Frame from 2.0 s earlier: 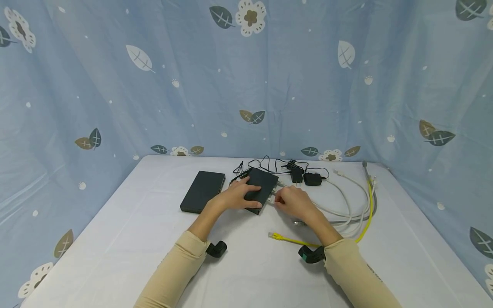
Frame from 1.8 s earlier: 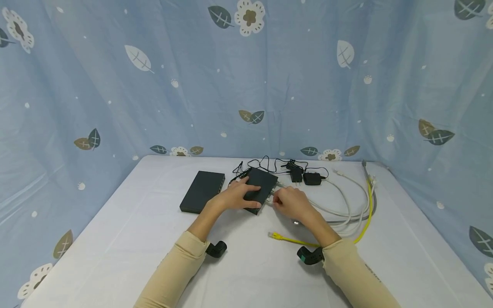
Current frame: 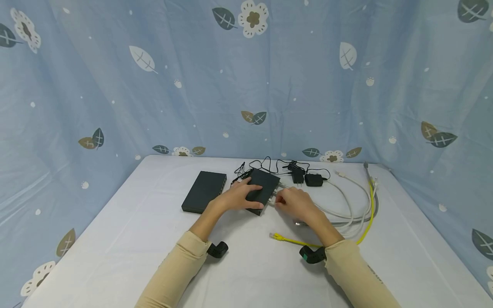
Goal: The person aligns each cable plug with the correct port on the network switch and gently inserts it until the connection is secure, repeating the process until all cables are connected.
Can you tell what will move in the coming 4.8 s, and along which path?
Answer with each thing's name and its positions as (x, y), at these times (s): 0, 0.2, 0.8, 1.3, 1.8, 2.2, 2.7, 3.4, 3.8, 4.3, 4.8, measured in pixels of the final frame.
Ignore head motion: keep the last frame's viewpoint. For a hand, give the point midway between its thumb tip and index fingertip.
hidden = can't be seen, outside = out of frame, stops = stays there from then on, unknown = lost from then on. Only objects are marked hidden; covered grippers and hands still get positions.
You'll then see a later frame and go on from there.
dark gray network switch: (260, 191) (263, 192) (269, 196) (272, 198) stops
white ethernet cable: (347, 235) (350, 236) (360, 235) (364, 234) stops
right hand: (275, 207) (278, 207) (289, 210) (294, 212) (298, 212) (298, 212) (299, 212) (293, 202) stops

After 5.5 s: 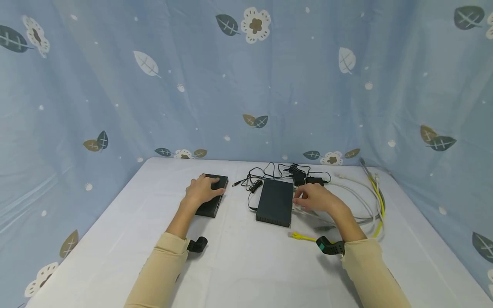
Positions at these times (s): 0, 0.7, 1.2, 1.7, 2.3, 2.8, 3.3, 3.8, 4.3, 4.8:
right hand: (293, 202) (288, 190) (272, 186) (257, 184) (241, 179) (237, 179) (238, 184) (242, 187) (240, 186) (236, 173)

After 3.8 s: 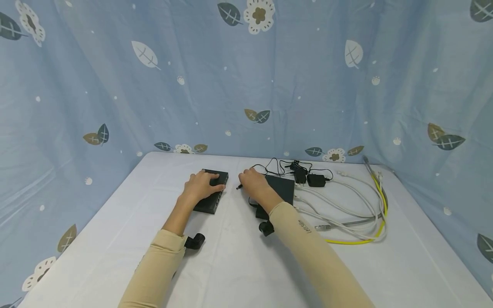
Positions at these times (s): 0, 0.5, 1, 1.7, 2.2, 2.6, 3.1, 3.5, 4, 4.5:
right hand: (242, 184) (240, 183) (236, 171) (239, 170) (241, 177) (241, 179) (242, 180) stops

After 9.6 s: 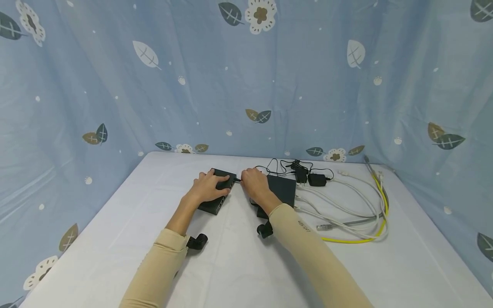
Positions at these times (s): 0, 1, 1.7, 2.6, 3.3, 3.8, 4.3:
right hand: (241, 182) (234, 184) (256, 186) (279, 203) (288, 213) (296, 228) (298, 236)

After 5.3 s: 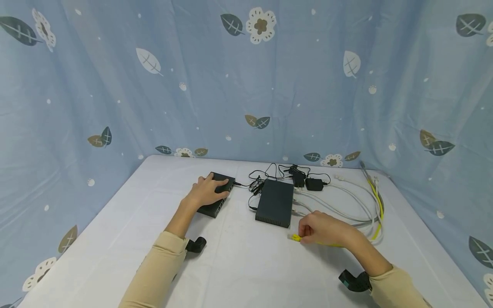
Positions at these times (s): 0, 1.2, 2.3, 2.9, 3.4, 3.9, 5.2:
yellow ethernet cable: (373, 239) (372, 230) (360, 222) (348, 219) (340, 216) (332, 216) (324, 215)
right hand: (301, 244) (298, 228) (283, 215) (271, 208) (265, 199) (258, 189) (248, 195)

